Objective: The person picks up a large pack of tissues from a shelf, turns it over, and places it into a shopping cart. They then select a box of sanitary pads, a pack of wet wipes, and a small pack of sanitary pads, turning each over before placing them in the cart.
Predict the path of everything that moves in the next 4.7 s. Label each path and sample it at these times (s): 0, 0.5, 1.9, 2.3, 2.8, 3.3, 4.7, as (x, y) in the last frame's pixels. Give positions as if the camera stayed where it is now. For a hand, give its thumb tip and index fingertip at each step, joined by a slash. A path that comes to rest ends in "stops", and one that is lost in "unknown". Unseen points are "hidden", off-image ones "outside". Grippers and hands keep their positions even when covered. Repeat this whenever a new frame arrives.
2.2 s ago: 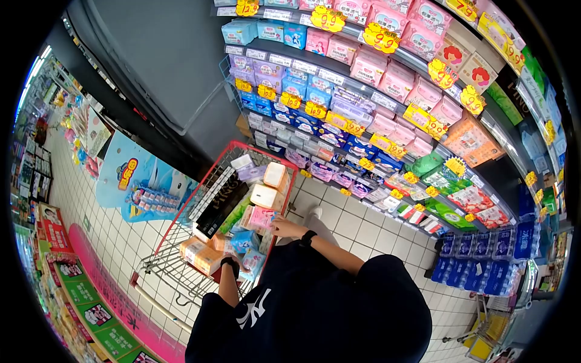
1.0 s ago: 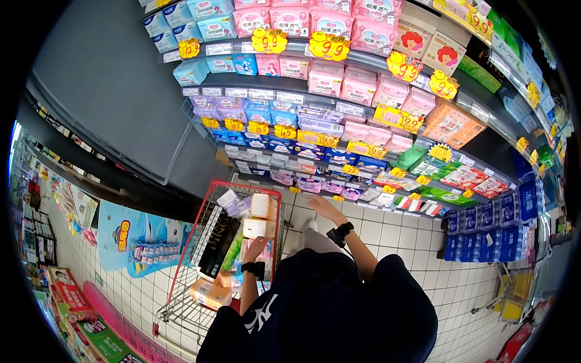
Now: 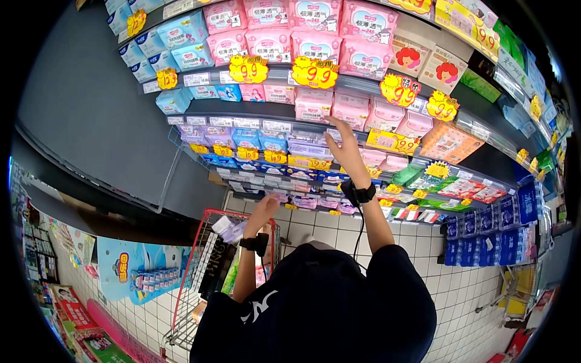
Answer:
pink sanitary pad pack with white label: (313, 104) (313, 104) (311, 112) (302, 136) (288, 198) (286, 231) (251, 285)
left hand: (277, 202)/(276, 195) (296, 132)/(291, 115) (307, 121)/(296, 97) (300, 151)/(285, 118) (283, 205)/(270, 185) (273, 234)/(265, 220) (235, 293)/(232, 284)
right hand: (327, 135)/(328, 117) (320, 112)/(332, 93) (330, 126)/(326, 109) (322, 152)/(322, 130) (304, 195)/(301, 177) (299, 232)/(304, 207) (257, 298)/(253, 279)

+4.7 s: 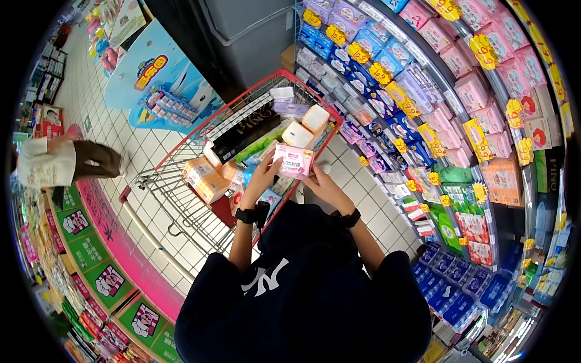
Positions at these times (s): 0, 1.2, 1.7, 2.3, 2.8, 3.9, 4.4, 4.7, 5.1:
pink sanitary pad pack with white label: (293, 162) (254, 161) stops
left hand: (280, 158)/(279, 147) (263, 181)/(263, 177) (266, 187)/(269, 181) (267, 184)/(269, 182) (275, 180)/(275, 179) (335, 138)/(333, 134) (379, 118)/(379, 116) (423, 104)/(426, 100) (463, 94)/(465, 82)
right hand: (302, 176)/(308, 155) (275, 186)/(278, 179) (279, 183)/(280, 178) (292, 177)/(292, 174) (301, 172)/(301, 169) (347, 136)/(345, 130) (442, 121)/(443, 116) (469, 124)/(473, 119) (477, 118)/(483, 114)

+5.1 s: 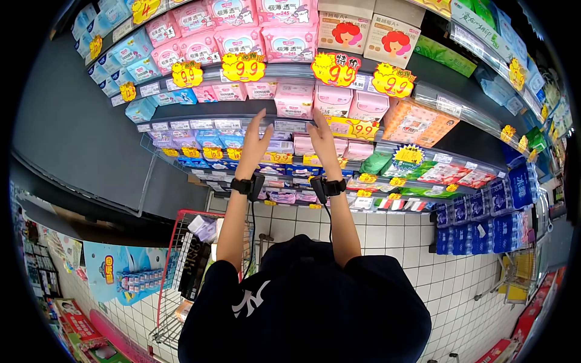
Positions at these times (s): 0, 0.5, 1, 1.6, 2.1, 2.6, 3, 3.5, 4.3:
pink and white sanitary pad pack with yellow corner: (294, 100) (294, 100) (295, 98) (292, 111) (289, 116) (279, 138) (247, 168) (219, 200) (184, 253)
left hand: (271, 125)/(265, 109) (291, 110)/(283, 95) (293, 111)/(281, 96) (289, 122)/(275, 100) (277, 134)/(261, 106) (258, 160)/(237, 126) (216, 195)/(193, 160) unknown
right hand: (309, 123)/(316, 107) (300, 121)/(311, 105) (298, 123)/(312, 104) (302, 125)/(311, 103) (305, 130)/(313, 105) (298, 152)/(323, 116) (255, 186)/(279, 132) (215, 221)/(233, 163) (179, 265)/(176, 233)

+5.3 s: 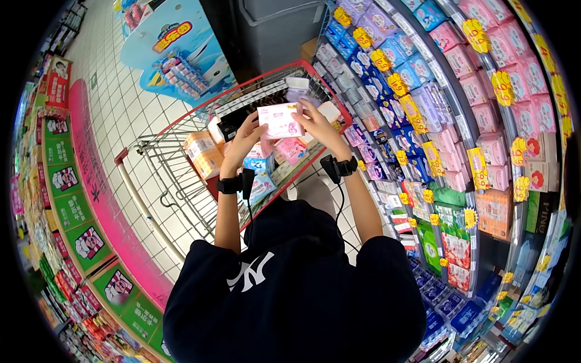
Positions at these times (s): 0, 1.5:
pink and white sanitary pad pack with yellow corner: (281, 121) (307, 99)
left hand: (266, 122)/(263, 109) (265, 152)/(264, 148)
right hand: (293, 114)/(298, 100) (306, 135)/(311, 117)

